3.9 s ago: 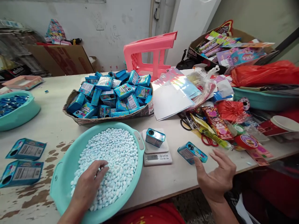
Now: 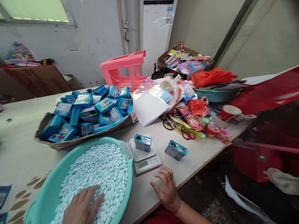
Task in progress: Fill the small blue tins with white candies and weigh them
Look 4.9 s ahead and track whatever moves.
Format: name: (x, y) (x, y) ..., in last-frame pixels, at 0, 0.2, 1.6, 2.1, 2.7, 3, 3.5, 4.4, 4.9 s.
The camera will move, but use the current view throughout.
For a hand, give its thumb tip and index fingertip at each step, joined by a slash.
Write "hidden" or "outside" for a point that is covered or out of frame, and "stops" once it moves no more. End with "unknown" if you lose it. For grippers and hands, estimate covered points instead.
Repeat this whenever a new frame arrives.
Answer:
small blue tin: (176, 150) (176, 150) (176, 150) (173, 147) (146, 142) (146, 142) (146, 142) (106, 170) (106, 169)
small blue tin: (143, 143) (143, 143) (139, 137) (85, 165) (8, 205) stops
right hand: (154, 181)/(155, 176) (154, 181)/(155, 183) unknown

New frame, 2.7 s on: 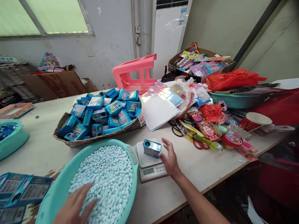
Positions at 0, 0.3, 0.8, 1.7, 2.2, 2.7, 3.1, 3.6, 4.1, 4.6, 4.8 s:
small blue tin: (152, 148) (152, 148) (152, 148) (111, 173) (112, 172) (150, 147) (152, 149) (152, 149) (152, 149) (137, 153) (118, 158)
left hand: (93, 200)/(95, 183) (103, 197)/(107, 198) unknown
right hand: (158, 152)/(163, 139) (182, 170)/(185, 160) (174, 167)/(177, 158) (106, 185)/(106, 172) (107, 184)/(107, 170) (146, 152)/(151, 144) (160, 154)/(163, 142) (175, 168)/(175, 163) (166, 159)/(167, 153) (138, 155)/(135, 146) (122, 162)/(115, 155)

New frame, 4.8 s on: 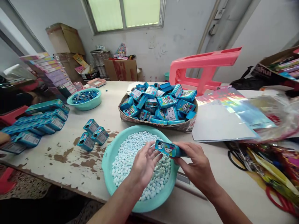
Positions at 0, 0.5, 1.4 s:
small blue tin: (168, 149) (160, 149) (159, 151)
left hand: (148, 141)/(155, 140) (146, 149)/(146, 142) (136, 147)/(141, 142)
right hand: (176, 155)/(173, 145) (164, 154)/(164, 144) (161, 154)/(162, 145)

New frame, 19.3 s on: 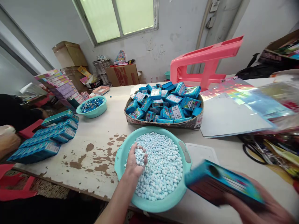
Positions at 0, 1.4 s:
handful of white candies: (140, 156) (146, 149)
left hand: (138, 143)/(139, 147) (142, 133)/(145, 140)

